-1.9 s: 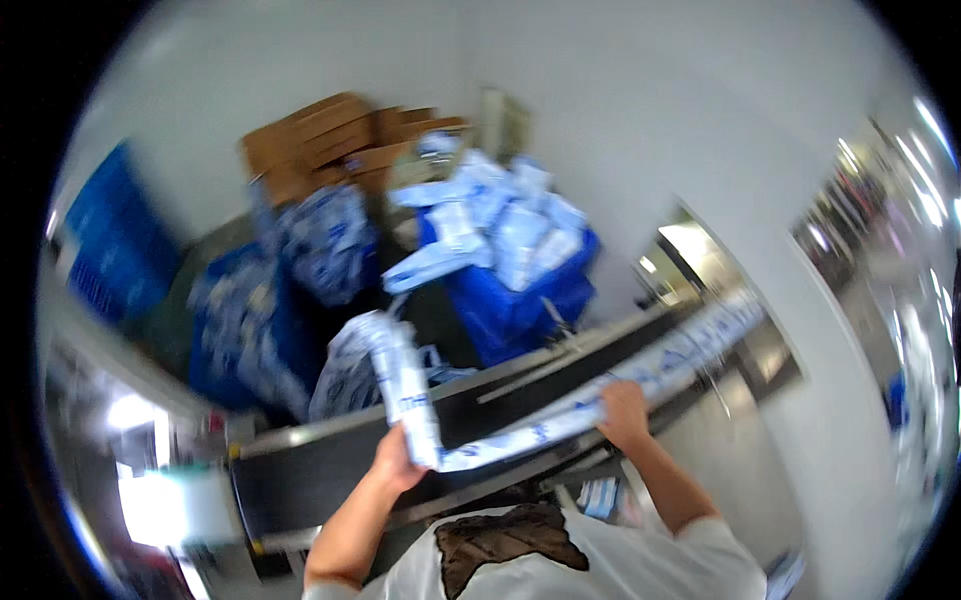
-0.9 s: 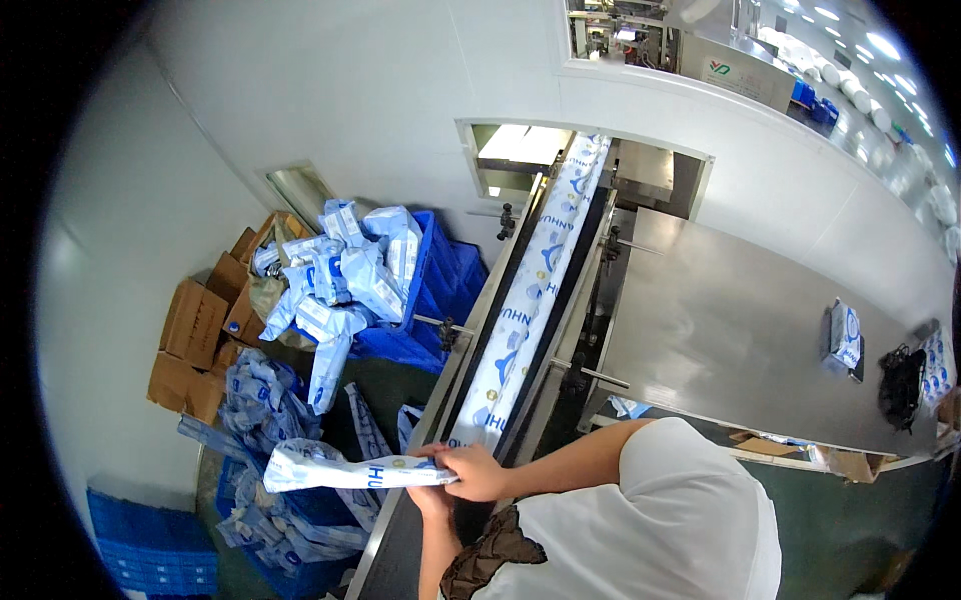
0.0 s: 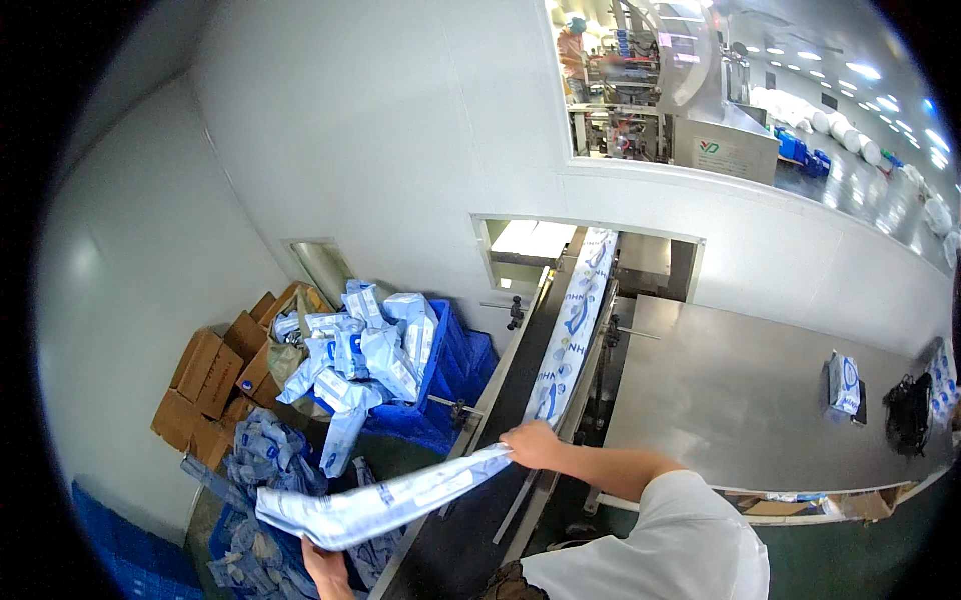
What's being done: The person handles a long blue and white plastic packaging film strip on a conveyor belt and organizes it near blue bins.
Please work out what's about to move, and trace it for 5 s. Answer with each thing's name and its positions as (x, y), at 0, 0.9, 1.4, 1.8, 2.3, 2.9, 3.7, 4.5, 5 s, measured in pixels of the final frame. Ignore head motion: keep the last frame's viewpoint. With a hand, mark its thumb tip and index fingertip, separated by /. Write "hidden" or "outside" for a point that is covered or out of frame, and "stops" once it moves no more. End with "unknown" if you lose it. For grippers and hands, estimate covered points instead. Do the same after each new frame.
long blue and white plastic film strip: (495, 457) (491, 478) (497, 461) (471, 462) (511, 447) (456, 463) (470, 503) (383, 470) (397, 450)
left hand: (299, 538)/(313, 531) (425, 530)/(439, 519) (354, 542)/(367, 527) (413, 486)/(439, 475) (427, 514)/(433, 501) (335, 499)/(346, 490) (435, 506)/(447, 495) (311, 521)/(323, 496) (439, 467)/(448, 452)
right hand: (506, 456)/(509, 447) (518, 477)/(484, 458) (514, 449)/(519, 434) (474, 454)/(494, 456) (495, 524)/(468, 490) (517, 440)/(514, 428) (500, 512)/(473, 483) (513, 397)/(518, 389) (498, 444)/(491, 434)

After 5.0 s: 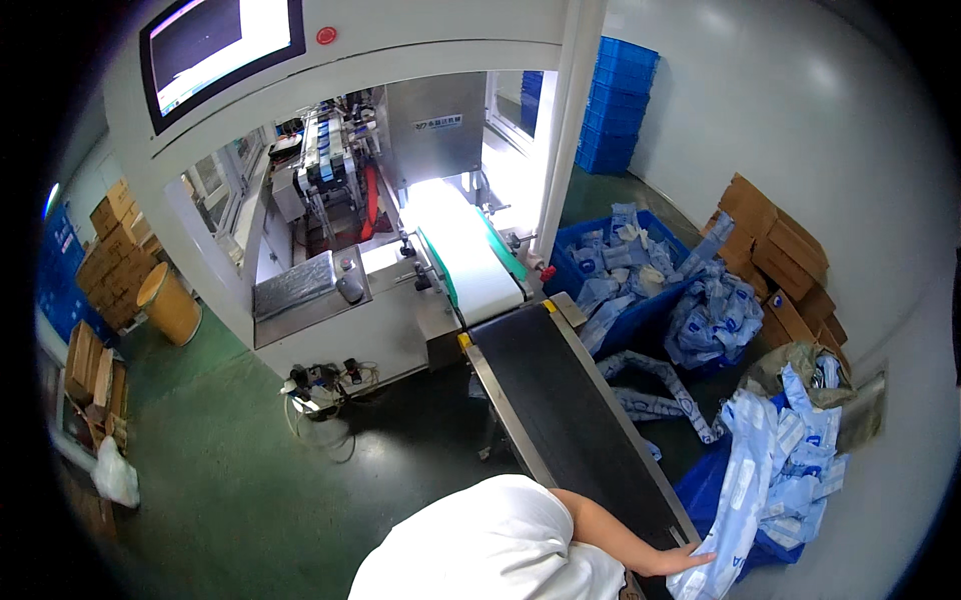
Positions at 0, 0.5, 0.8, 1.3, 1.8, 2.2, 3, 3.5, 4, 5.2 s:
long blue and white plastic film strip: (739, 510) (731, 511) (711, 493) (700, 485) (758, 486) (704, 487) (690, 521) (655, 556) (695, 507) (666, 573)
left hand: (713, 550)/(708, 550) (685, 572)/(686, 567) (682, 514)/(683, 521) (696, 448)/(700, 455) (729, 536)/(727, 537) (681, 571)/(691, 565) (715, 460)/(718, 479) (695, 408)/(697, 409) (782, 348)/(773, 310) (654, 433)/(655, 446)
right hand: (692, 599)/(701, 593) (676, 592)/(700, 584) (672, 567)/(703, 563) outside outside/(700, 598) (695, 582)/(687, 572) outside outside (645, 556)/(620, 569) outside

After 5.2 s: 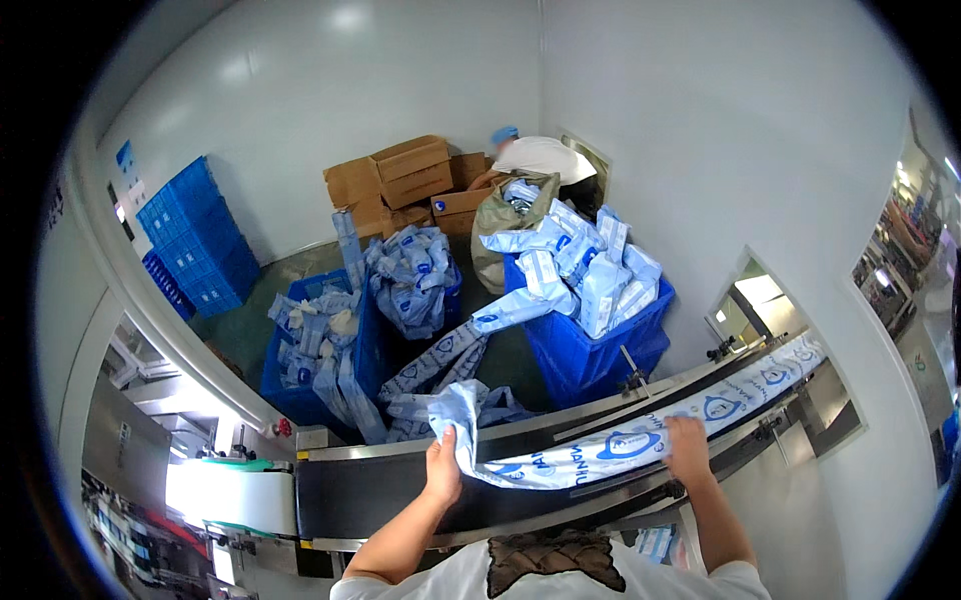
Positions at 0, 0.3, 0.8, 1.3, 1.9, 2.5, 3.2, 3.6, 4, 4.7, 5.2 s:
long blue and white plastic film strip: (601, 456) (593, 432) (597, 422) (658, 450) (644, 419) (660, 435) (658, 419) (632, 410) (609, 396) (644, 443) (636, 419)
left hand: (447, 429)/(463, 430) (411, 356)/(424, 354) (602, 444)/(600, 434) (519, 452)/(523, 443) (434, 352)/(434, 345) (601, 421)/(604, 419) (504, 407)/(502, 394) (467, 336)/(475, 330) (599, 403)/(619, 411) (540, 424)/(546, 415) (481, 390)/(495, 394)
right hand: (660, 455)/(666, 429) (643, 444)/(649, 438) (620, 433)/(624, 435) (597, 497)/(597, 452) (652, 433)/(657, 429) (613, 430)/(615, 435) (686, 432)/(689, 419) (657, 425)/(664, 424) (629, 410)/(630, 425) (589, 478)/(601, 444) (670, 440)/(671, 431)

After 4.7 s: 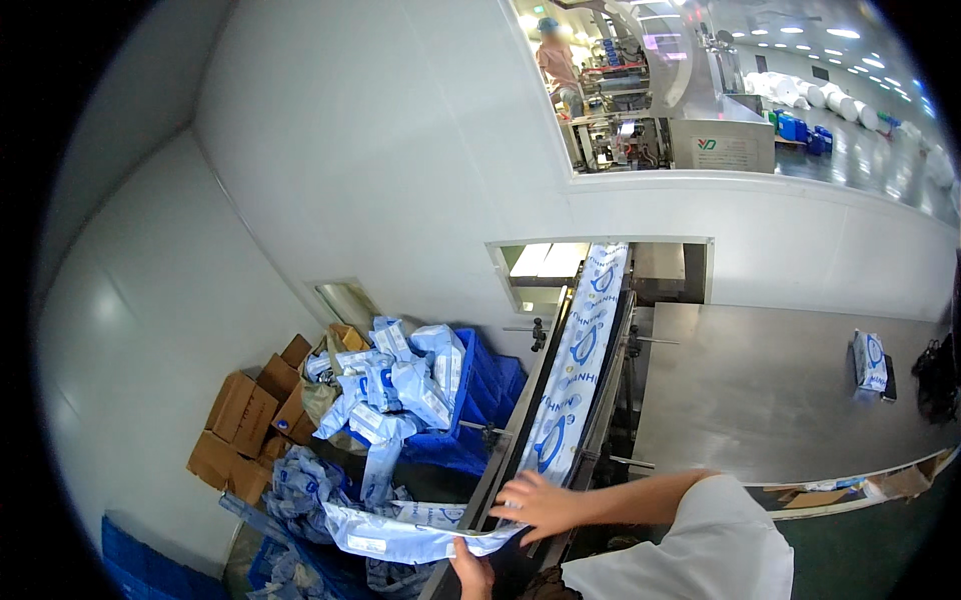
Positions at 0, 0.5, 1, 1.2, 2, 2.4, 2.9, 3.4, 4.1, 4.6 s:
long blue and white plastic film strip: (538, 472) (519, 460) (496, 456) (491, 480) (525, 498) (513, 471) (490, 484) (522, 510) (518, 463) (489, 471)
left hand: (457, 534)/(458, 522) (400, 549)/(415, 541) (412, 487)/(448, 480) (500, 480)/(509, 469) (447, 555)/(442, 548) (375, 545)/(371, 533) (475, 487)/(487, 476) (453, 542)/(458, 535) (348, 534)/(355, 522) (493, 491)/(506, 477)
right hand: (520, 539)/(498, 513) (562, 444)/(555, 438) (514, 453)/(526, 454) (507, 476)/(517, 475) (576, 436)/(562, 426) (539, 459)/(541, 451) (505, 479)/(519, 479) (555, 504)/(533, 493) (540, 454)/(548, 447) (511, 471)/(525, 476)

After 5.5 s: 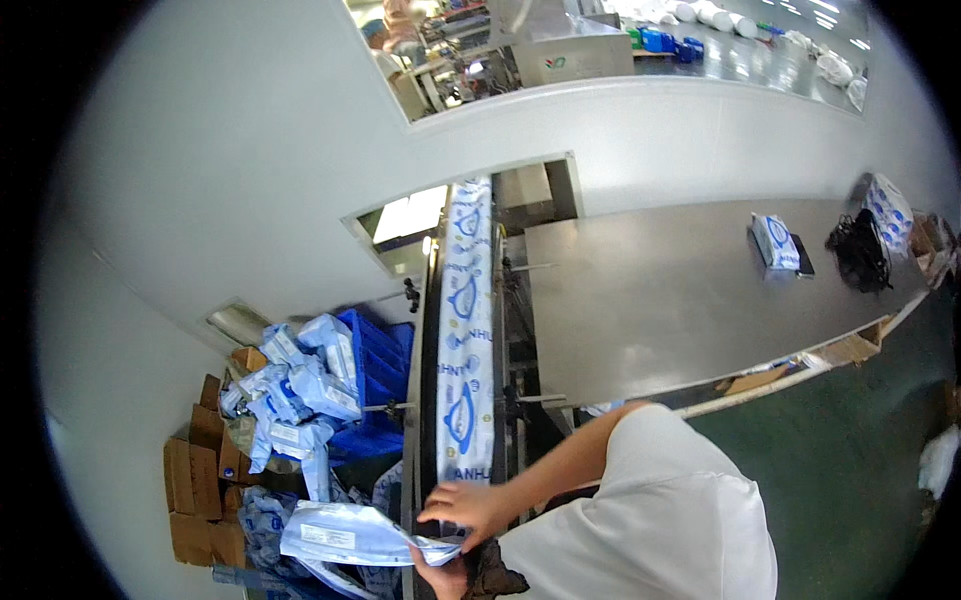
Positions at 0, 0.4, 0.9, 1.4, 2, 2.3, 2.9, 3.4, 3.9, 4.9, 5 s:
long blue and white plastic film strip: (463, 457) (462, 466) (369, 457) (360, 471) (398, 527) (401, 469) (425, 501) (439, 515) (392, 487) (442, 529) (430, 516)
left hand: (413, 543)/(426, 524) (397, 580)/(413, 573) (298, 521)/(312, 495) (401, 494)/(411, 481) (366, 569)/(366, 551) (327, 567)/(324, 541) (404, 507)/(403, 496) (392, 565)/(395, 549) (356, 567)/(354, 541) (398, 562)/(402, 546) (377, 567)/(381, 549)
right hand: (467, 544)/(423, 516) (484, 410)/(471, 404) (427, 430)/(446, 425) (413, 466)/(406, 450) (468, 388)/(450, 384) (442, 426)/(447, 417) (434, 510)/(434, 490) (472, 405)/(447, 400) (424, 446)/(431, 434) (479, 411)/(456, 404) (475, 418)/(460, 411)

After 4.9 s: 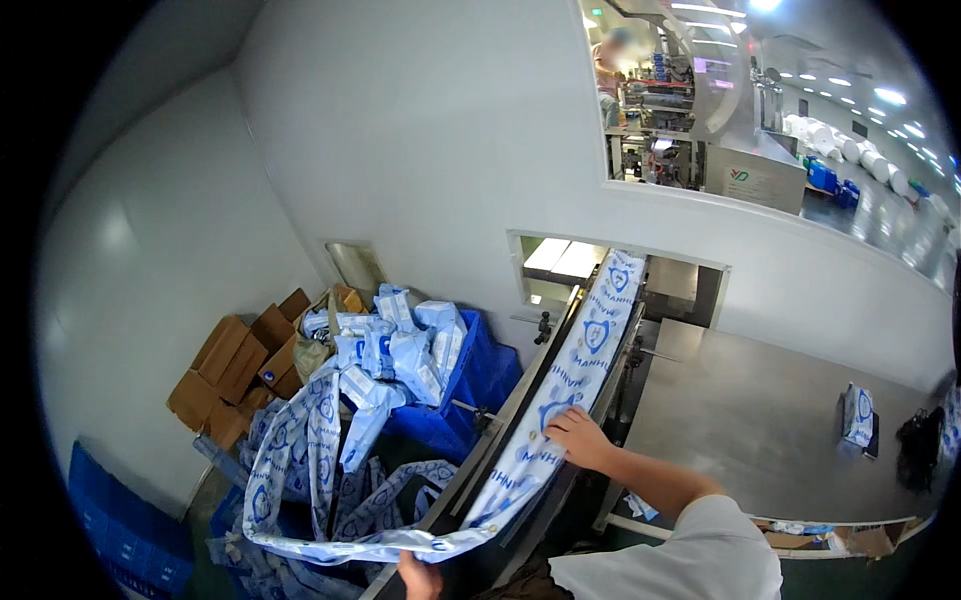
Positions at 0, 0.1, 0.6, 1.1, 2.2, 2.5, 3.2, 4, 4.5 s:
long blue and white plastic film strip: (466, 535) (462, 520) (445, 462) (459, 517) (449, 441) (431, 471) (480, 512) (452, 429) (433, 466)
left hand: (401, 542)/(413, 532) (380, 536)/(393, 524) (410, 473)/(440, 457) (419, 503)/(443, 492) (361, 436)/(385, 437) (465, 477)/(487, 468) (405, 532)/(417, 524) (456, 443)/(475, 439) (462, 468)/(478, 461)
right hand: (558, 452)/(544, 437) (551, 457)/(541, 445) (494, 456)/(500, 457) (496, 526)/(477, 502) (507, 437)/(524, 435) (486, 469)/(497, 459) (556, 424)/(535, 411) (501, 428)/(511, 424) (526, 486)/(503, 454)

